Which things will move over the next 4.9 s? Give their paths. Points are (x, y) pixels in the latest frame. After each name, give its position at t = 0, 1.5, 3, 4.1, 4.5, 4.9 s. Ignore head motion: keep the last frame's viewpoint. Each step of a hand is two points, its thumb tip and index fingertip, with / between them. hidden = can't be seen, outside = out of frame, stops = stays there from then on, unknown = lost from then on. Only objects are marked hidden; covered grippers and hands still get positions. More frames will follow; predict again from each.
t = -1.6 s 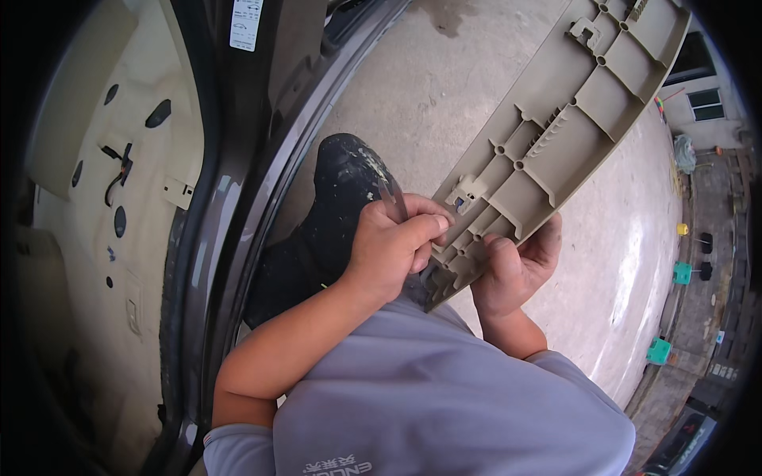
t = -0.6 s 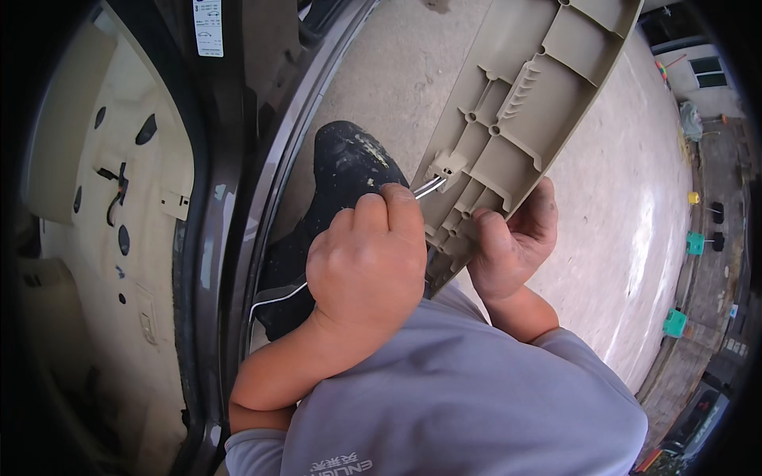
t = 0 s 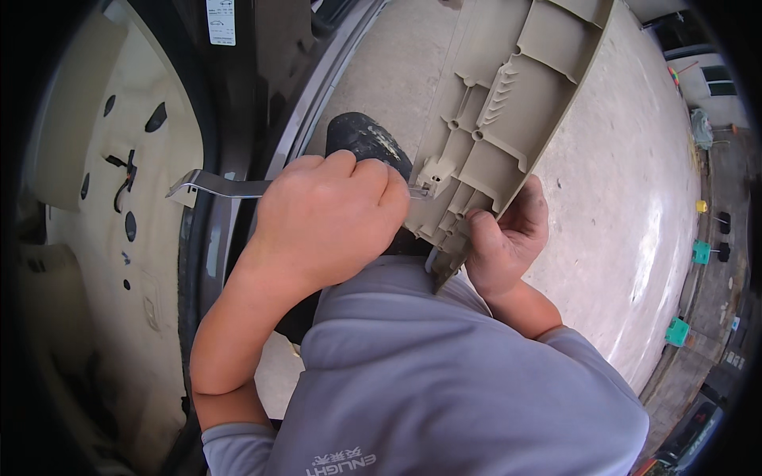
beige plastic door sill trim panel: (506, 101) (585, 91) (217, 139) (220, 169) (212, 172) (210, 167)
metal pry tool: (292, 189) (430, 215) (115, 323) stops
blue plastic trim clip: (126, 262) (126, 262) hidden (129, 180) stops
left hand: (373, 206)/(377, 192) (445, 213)/(427, 192) (93, 249)/(90, 249) (116, 180)/(117, 169) (115, 184)/(114, 174) (117, 182)/(113, 174)
right hand: (481, 210)/(502, 161) (518, 199)/(534, 161) (387, 172)/(351, 147) (395, 175)/(365, 149) stops

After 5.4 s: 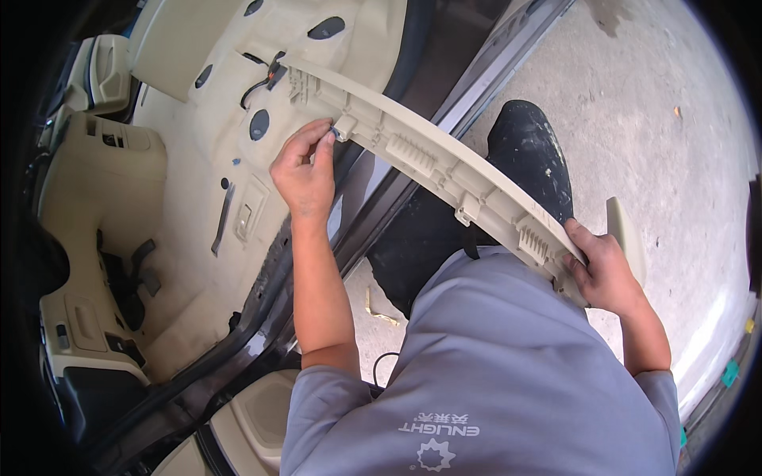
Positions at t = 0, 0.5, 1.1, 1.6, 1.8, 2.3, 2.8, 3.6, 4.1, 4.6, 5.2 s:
beige plastic door sill trim panel: (429, 161) (433, 165) (433, 168) (437, 172) (438, 172) (439, 172) (441, 174) (439, 173) (439, 169) (444, 149) (486, 183)
blue plastic trim clip: (333, 130) (334, 142) (339, 144) (340, 139) (339, 136) (335, 136) (337, 140) (341, 147) (350, 143) (341, 106) (299, 75)
blue plastic trim clip: (236, 161) (236, 161) (236, 161) (236, 161) (236, 161) (236, 161) (236, 161) (236, 161) (236, 161) (238, 159) (437, 271)
left hand: (329, 137)/(327, 125) (354, 144)/(326, 151) (356, 145)/(338, 147) (359, 143)/(337, 145) (347, 143)/(338, 148) (338, 133)/(337, 136) (348, 136)/(340, 138) (356, 148)/(331, 161) (366, 148)/(340, 160) (242, 160)/(234, 156) (429, 287)/(424, 222)
right hand: (573, 260)/(563, 229) (574, 264)/(560, 225) (573, 262)/(560, 226) (570, 258)/(560, 225) (571, 256)/(560, 224) (570, 254)/(556, 218) (569, 255)/(555, 218) (575, 265)/(555, 226) (573, 254)/(559, 219) (570, 246)/(562, 209) (535, 189)/(508, 145)

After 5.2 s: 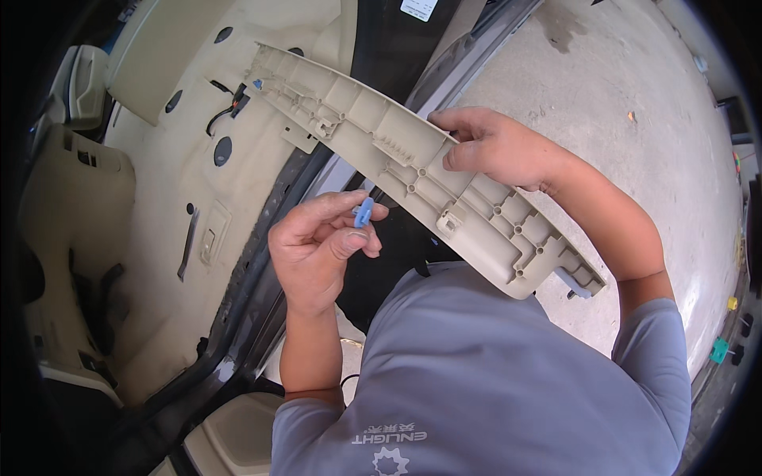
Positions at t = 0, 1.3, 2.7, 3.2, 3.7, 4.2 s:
beige plastic door sill trim panel: (411, 167) (374, 198) stops
blue plastic trim clip: (258, 84) hidden hidden hidden (272, 77) (273, 81)
blue plastic trim clip: (363, 213) (377, 233) hidden (370, 220) stops
left hand: (363, 239)/(353, 187) (365, 225)/(356, 246) (363, 233)/(345, 241) (367, 229)/(356, 204) (363, 225)/(358, 207) (361, 223)/(357, 209)
right hand: (451, 160)/(427, 135) (361, 159)/(368, 153) (351, 170)/(352, 164) (368, 158)/(361, 155) (372, 162)/(361, 160) (370, 164)/(356, 162)

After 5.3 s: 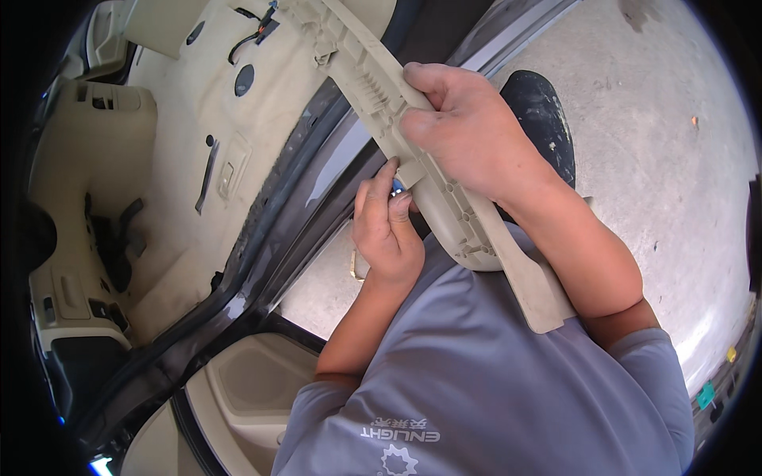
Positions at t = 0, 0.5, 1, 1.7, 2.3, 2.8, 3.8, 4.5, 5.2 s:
beige plastic door sill trim panel: (405, 149) (407, 150) (406, 152) (421, 137) (404, 112) (310, 107) (295, 125) (307, 152) (278, 106)
blue plastic trim clip: (274, 5) hidden hidden outside (198, 35) hidden hidden hidden hidden
blue plastic trim clip: (396, 187) (396, 182) (393, 182) (403, 172) (427, 200) hidden hidden hidden hidden
left hand: (404, 189)/(394, 160) (396, 184)/(395, 166) (389, 180)/(396, 165) (418, 181)/(400, 154) (451, 206)/(419, 168) (263, 254)/(300, 156) (231, 228)/(232, 211) (249, 200)/(263, 185) (196, 288)/(199, 316)
right hand: (408, 118)/(407, 114) (414, 120)/(394, 102) (407, 119)/(390, 103) (402, 80)/(385, 104) (447, 146)/(393, 108) (182, 28)/outside (295, 99)/(278, 71) (313, 70)/(274, 86) (310, 64)/(273, 79)

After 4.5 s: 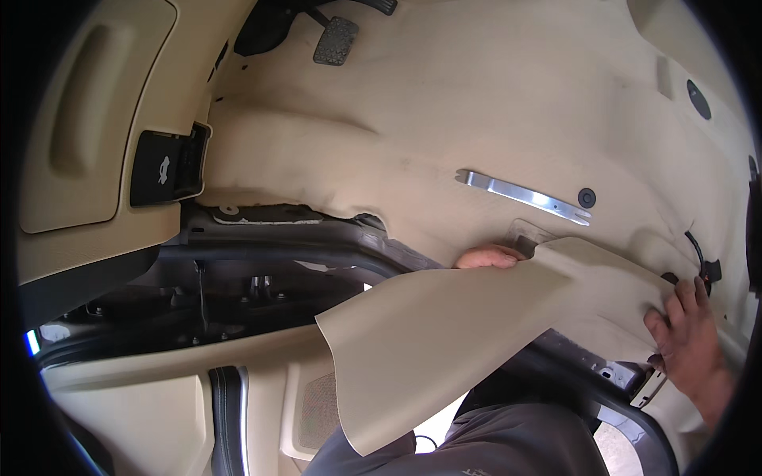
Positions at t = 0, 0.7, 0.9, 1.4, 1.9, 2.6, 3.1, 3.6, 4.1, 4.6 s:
beige plastic door sill trim panel: (571, 286) (618, 231) (620, 253) (627, 224) (634, 228) (648, 194) (627, 171) stops
beige car floor carpet: (476, 131) (476, 131) (476, 131) (476, 131) (476, 131) (476, 131) (476, 131) (375, 118) (369, 121) (362, 124)
left hand: (515, 265)/(536, 270) (329, 180)/(292, 199) (328, 176)/(292, 198) (325, 177)/(295, 199) (319, 173)/(292, 197) (422, 127)/(399, 125) (451, 130)/(424, 123) (456, 134)/(427, 125) stops
right hand: (657, 362)/(656, 315) (661, 366)/(663, 313) (663, 369)/(665, 319) (667, 362)/(670, 310) (671, 362)/(661, 290) (689, 348)/(675, 279) (545, 266)/(552, 237) (269, 208)/(284, 196) (258, 199)/(261, 192) (263, 202)/(272, 198)

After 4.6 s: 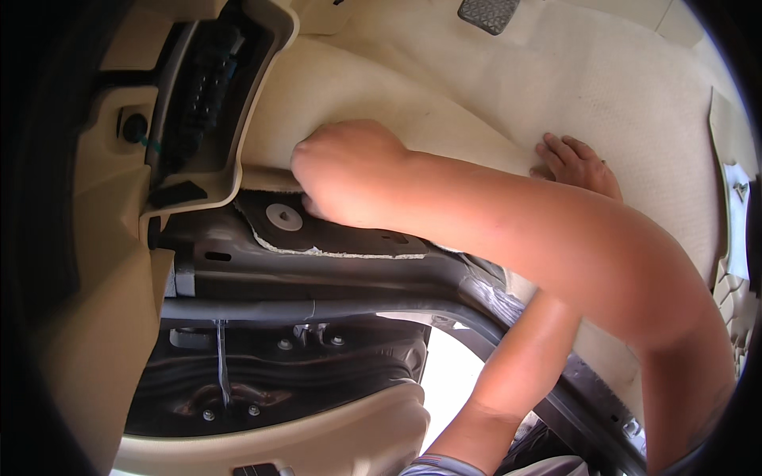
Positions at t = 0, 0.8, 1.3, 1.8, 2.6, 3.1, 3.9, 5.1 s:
beige plastic door sill trim panel: (735, 256) (735, 256) (735, 256) (735, 256) (731, 298) (648, 373) (623, 332) (573, 324)
beige car floor carpet: (506, 113) (505, 73) (511, 87) (552, 131) (702, 265) stops
left hand: (589, 164)/(560, 142) (566, 142)/(536, 134) (587, 159)/(559, 146) (585, 175)/(564, 163) (729, 292)/(700, 241) (604, 350)/(603, 340) (554, 311)/(549, 299) (498, 304)/(490, 306)
right hand: (322, 198)/(337, 192) (334, 143)/(373, 135) (339, 161)/(362, 157) (422, 232)/(423, 218) unknown

